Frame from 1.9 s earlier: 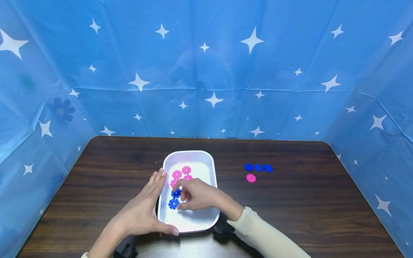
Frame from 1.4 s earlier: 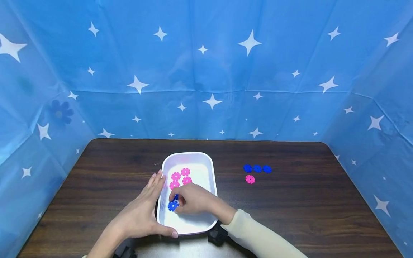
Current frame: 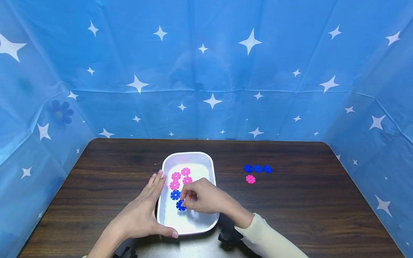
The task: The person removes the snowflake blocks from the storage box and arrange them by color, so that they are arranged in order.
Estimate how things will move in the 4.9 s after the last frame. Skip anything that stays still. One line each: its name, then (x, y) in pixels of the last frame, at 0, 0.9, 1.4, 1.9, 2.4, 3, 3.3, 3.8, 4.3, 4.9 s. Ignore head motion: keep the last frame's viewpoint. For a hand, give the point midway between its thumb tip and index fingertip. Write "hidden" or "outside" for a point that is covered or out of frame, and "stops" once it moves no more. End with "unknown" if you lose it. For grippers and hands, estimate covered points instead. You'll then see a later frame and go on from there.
blue snowflake block: (181, 205) (195, 191) (207, 183) (220, 177) (233, 174) (248, 171) (254, 170) (265, 168) (273, 168) (278, 170)
right hand: (181, 197) (195, 185) (206, 178) (218, 172) (229, 169) (242, 167) (249, 166) (259, 163) (267, 163) (273, 165)

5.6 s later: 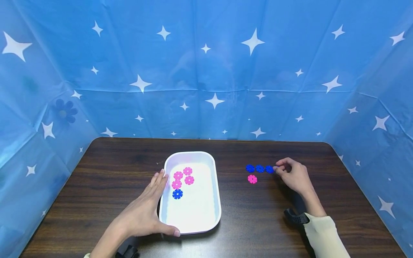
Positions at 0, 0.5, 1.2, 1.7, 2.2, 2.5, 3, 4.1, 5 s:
blue snowflake block: (177, 194) (177, 194) (177, 194) (177, 194) (177, 194) (177, 194) (177, 194) (178, 195) (182, 202)
right hand: (267, 164) (257, 164) (238, 165) (222, 168) (206, 172) (196, 175) (184, 181) (179, 193) (181, 194)

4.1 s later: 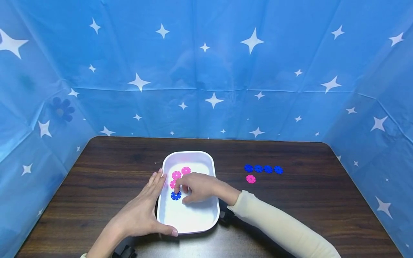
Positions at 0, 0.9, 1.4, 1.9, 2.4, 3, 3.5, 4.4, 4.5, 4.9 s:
blue snowflake block: (176, 195) (180, 202) (179, 197) (181, 191) (188, 189) (199, 184) (212, 178) (245, 169) (248, 168) (261, 167)
right hand: (177, 192) (180, 194) (178, 188) (181, 183) (188, 182) (197, 178) (210, 173) (240, 164) (243, 164) (255, 162)

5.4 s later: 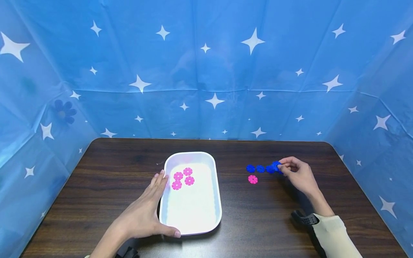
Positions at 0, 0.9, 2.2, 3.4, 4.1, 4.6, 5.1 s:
blue snowflake block: (276, 166) (290, 169) hidden (291, 171) stops
right hand: (269, 161) (283, 165) (264, 161) (220, 163) (200, 167) (190, 169) (183, 174)

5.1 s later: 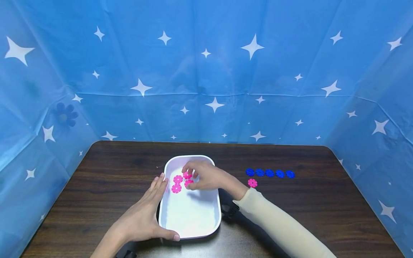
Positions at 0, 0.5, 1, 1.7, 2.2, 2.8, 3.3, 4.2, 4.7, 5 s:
pink snowflake block: (188, 184) (187, 188) (185, 194) (187, 196) (185, 191) (190, 182) (198, 179) (216, 175) (231, 173) (242, 172)
right hand: (183, 176) (181, 183) (183, 187) (185, 190) (186, 184) (190, 176) (197, 173) (213, 170) (228, 169) (237, 168)

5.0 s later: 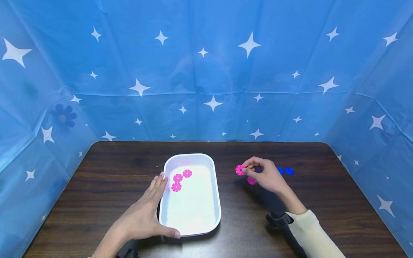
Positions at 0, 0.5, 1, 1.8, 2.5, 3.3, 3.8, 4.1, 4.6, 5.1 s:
pink snowflake block: (241, 170) (254, 174) (262, 179) stops
right hand: (236, 166) (249, 170) (256, 175) (253, 172) (233, 166) (201, 164) (185, 166) (179, 169) (174, 176) (174, 181)

